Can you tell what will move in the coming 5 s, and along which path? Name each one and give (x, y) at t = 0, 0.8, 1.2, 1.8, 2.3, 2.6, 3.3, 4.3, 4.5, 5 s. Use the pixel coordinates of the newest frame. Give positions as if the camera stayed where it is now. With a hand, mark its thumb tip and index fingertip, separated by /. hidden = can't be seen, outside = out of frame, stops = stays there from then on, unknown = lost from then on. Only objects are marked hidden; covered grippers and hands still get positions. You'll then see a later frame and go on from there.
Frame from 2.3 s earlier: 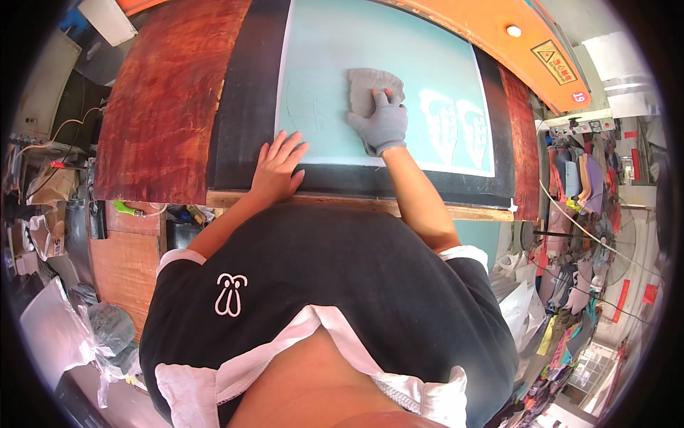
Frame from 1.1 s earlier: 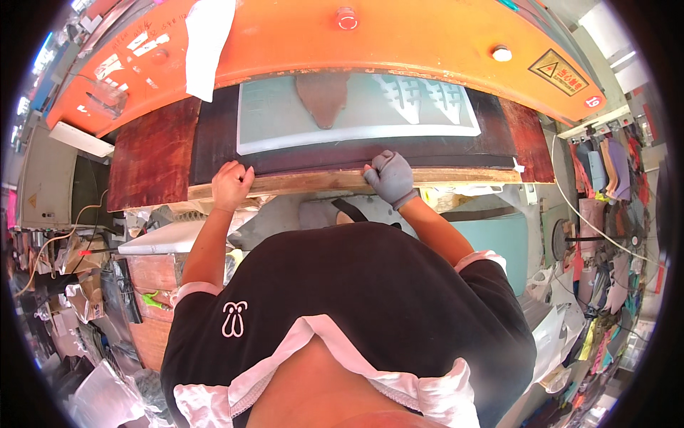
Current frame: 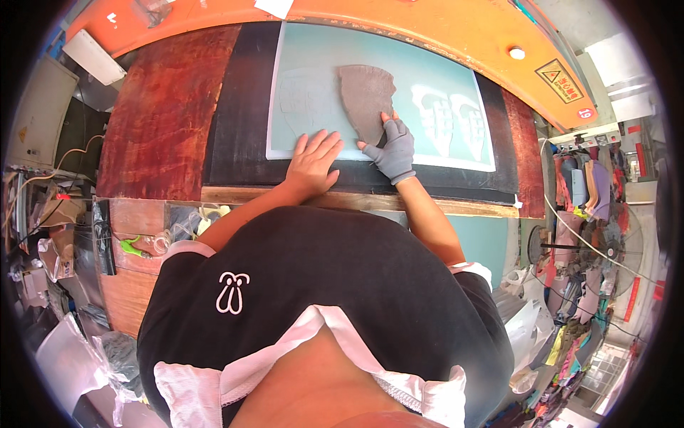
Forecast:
grey shield-shaped cutting die: (367, 98) (366, 96) (360, 94) hidden hidden hidden (332, 155) (487, 230) (489, 235) (505, 244)
large teal sheet: (383, 96) (383, 96) (387, 106) (375, 96) (366, 89) (361, 85) (359, 152) (355, 180) (354, 177) (364, 182)
red wooden sliding table with black mat: (347, 178) (344, 172) (347, 168) (377, 106) (365, 104) (351, 99) (313, 252) (331, 270) stops
left hand: (333, 173)/(340, 144) (302, 188)/(302, 182) (294, 176)/(284, 184) (270, 98)/(259, 106) (251, 94)/(241, 102) (258, 96)/(246, 101) (277, 252)/(277, 244) (241, 256)/(220, 250) (240, 254)/(225, 251) (248, 243)/(256, 232)
right hand: (361, 144)/(384, 116) (388, 188)/(396, 184) (380, 180)/(386, 183) (506, 104)/(499, 100) (376, 118)/(383, 119) (384, 118)/(386, 120) (307, 180)/(339, 141) (478, 227)/(493, 218) (480, 217)/(495, 208) (289, 258)/(282, 229)

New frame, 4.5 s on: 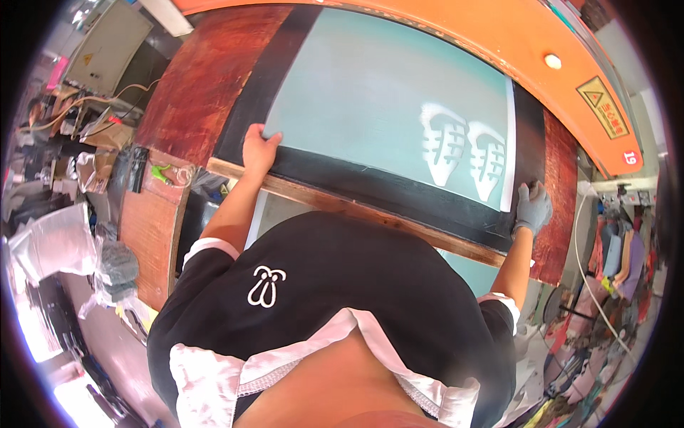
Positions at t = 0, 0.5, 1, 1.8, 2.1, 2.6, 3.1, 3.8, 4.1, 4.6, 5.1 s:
grey shield-shaped cutting die: (530, 203) (554, 199) stops
large teal sheet: (400, 101) (405, 94) (397, 82) (392, 88) (403, 90) (400, 90) (409, 78) (369, 75) (355, 72) (370, 68) (387, 73)
teal ribbed cut-out piece: hidden (314, 101) (353, 83) (423, 32) (373, 96) (397, 92) (459, 23) (382, 17) outside (229, 84) (229, 84)
teal ribbed cut-out piece: hidden hidden hidden hidden (370, 104) (389, 110) (446, 47) (395, 34) (295, 19) (227, 86) (227, 86)
left hand: (279, 135)/(267, 132) (289, 113)/(300, 109) (304, 113)/(314, 102) (312, 136)/(323, 136) (363, 135)/(379, 140) (369, 138)/(383, 140) (373, 155)/(387, 159) (298, 113)/(298, 101) (306, 137)/(299, 119) (307, 145)/(305, 133) (299, 78)/(315, 65)
right hand: (522, 188)/(539, 186) (318, 132)/(321, 100) (358, 79)/(363, 80) (422, 50)/(422, 42) (377, 138)/(377, 123) (410, 98)/(413, 94) (479, 4)/(475, 4) (407, 0)/outside outside (251, 130)/(246, 111) (382, 136)/(388, 121)

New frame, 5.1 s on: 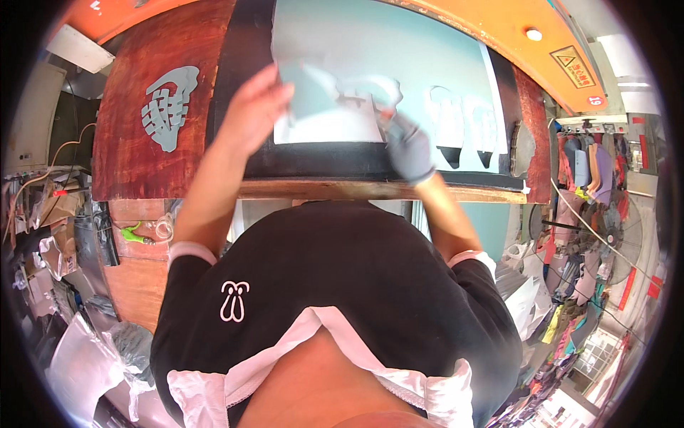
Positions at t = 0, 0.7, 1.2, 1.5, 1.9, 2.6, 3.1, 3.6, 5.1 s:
large teal sheet: (390, 70) (419, 45) (390, 83) (379, 79) (396, 77) (455, 37) (421, 82) (395, 75) (382, 95)
left hand: (286, 86)/(296, 63) (376, 124)/(374, 90) (233, 106)/(231, 95) (319, 125)/(315, 91) (374, 151)/(392, 132) (403, 13)/(390, 4) (361, 163)/(378, 150) (243, 125)/(228, 123) (270, 103)/(258, 100)
right hand: (379, 131)/(383, 114) (458, 25)/(448, 36) (379, 171)/(382, 150) (480, 142)/(492, 140) (494, 126)/(491, 126) (449, 117)/(465, 104) (464, 186)/(451, 187) (470, 113)/(472, 112) (490, 125)/(492, 127)

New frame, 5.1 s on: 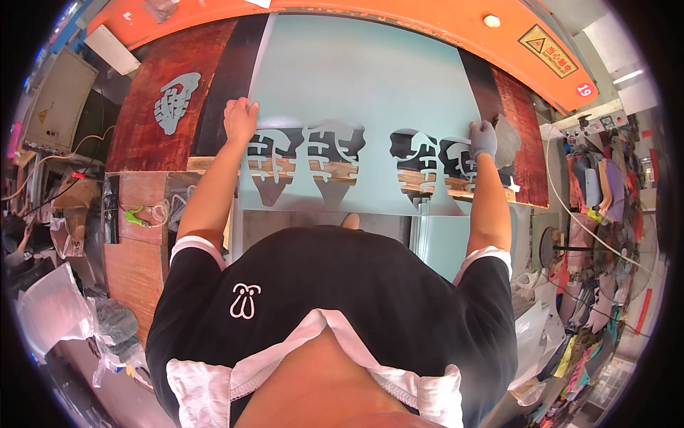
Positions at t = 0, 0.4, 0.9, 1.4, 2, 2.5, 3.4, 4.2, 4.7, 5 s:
grey shield-shaped cutting die: (507, 139) (507, 139) (504, 140) (506, 134) (311, 75) (285, 70) (284, 69) (284, 33) hidden hidden
large teal sheet: (361, 102) (363, 99) (367, 104) (357, 106) (357, 91) (357, 91) (357, 91) (348, 66) (373, 41) (370, 39)
red wooden sliding table with black mat: (337, 160) (337, 160) (337, 160) (337, 160) (337, 160) (337, 160) (337, 160) (335, 127) (351, 67) (346, 69)
left hand: (256, 104)/(248, 103) (252, 103)/(244, 103) (248, 106)/(241, 106) (246, 118)/(243, 110) (261, 121)/(261, 109) (267, 123)/(266, 111) (266, 123)/(264, 110) (256, 109)/(246, 117) (274, 43)/(262, 50) (269, 45)/(258, 50)
right hand: (472, 124)/(476, 127) (466, 119)/(474, 121) (491, 138)/(513, 136) (499, 133)/(511, 129) (315, 73)/(325, 60) (294, 81)/(319, 61) (292, 114)/(303, 78) (379, 105)/(388, 98) (492, 26)/(489, 31) (472, 70)/(474, 73)

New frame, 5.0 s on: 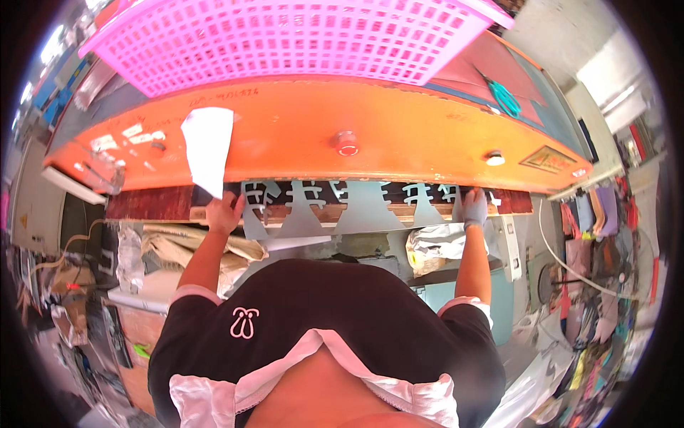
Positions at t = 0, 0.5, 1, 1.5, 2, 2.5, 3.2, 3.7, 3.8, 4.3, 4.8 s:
grey shield-shaped cutting die: hidden hidden (269, 189) (271, 235) (285, 270) (327, 263) (327, 268) (316, 222) (316, 201) hidden hidden
large teal sheet: (358, 193) (360, 191) (343, 245) (315, 342) (315, 342) (315, 342) (315, 342) (320, 299) (328, 269) (359, 190) (365, 190)
red wooden sliding table with black mat: (331, 196) (327, 188) (325, 257) (306, 346) (306, 346) (306, 346) (306, 346) (313, 295) (315, 272) (331, 194) (331, 191)
left hand: (243, 197)/(233, 205) (243, 187)/(233, 198) (245, 263)/(236, 274) (259, 305)/(255, 287) (262, 325)/(262, 313) (262, 325)/(262, 313) (254, 357)/(247, 350) (240, 299)/(233, 307) (237, 275)/(230, 285) (233, 195)/(226, 208) (228, 191)/(222, 203)
right hand: (470, 189)/(470, 187) (463, 189)/(465, 194) (471, 226)/(484, 219) (251, 263)/(271, 228) (280, 285)/(290, 250) (308, 284)/(333, 255) (366, 330)/(380, 314) (369, 298)/(375, 294) (368, 277)/(374, 270) (484, 156)/(478, 159) (459, 190)/(456, 194)

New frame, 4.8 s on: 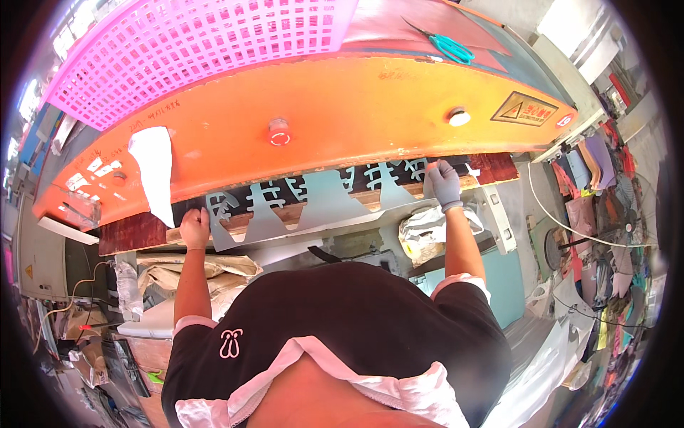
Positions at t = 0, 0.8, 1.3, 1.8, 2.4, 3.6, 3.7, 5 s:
grey shield-shaped cutting die: hidden hidden hidden (284, 207) (305, 273) (355, 272) (356, 272) (363, 274)
large teal sheet: (323, 182) (321, 184) (319, 181) (320, 249) (322, 311) stops
red wooden sliding table with black mat: (299, 190) (295, 189) (290, 190) (313, 286) (329, 344) stops
left hand: (203, 209)/(199, 222) (208, 210)/(203, 219) (208, 209)/(205, 220) (224, 316)/(222, 327) (240, 340)/(233, 328) (278, 330)/(271, 312) (278, 329)/(271, 312) (230, 377)/(228, 371)
right hand: (431, 165)/(430, 170) (433, 166)/(436, 168) (435, 169)/(437, 174) (470, 243)/(467, 251) (291, 297)/(310, 259) (336, 297)/(362, 265) (334, 294)/(362, 261) (431, 345)/(440, 339)

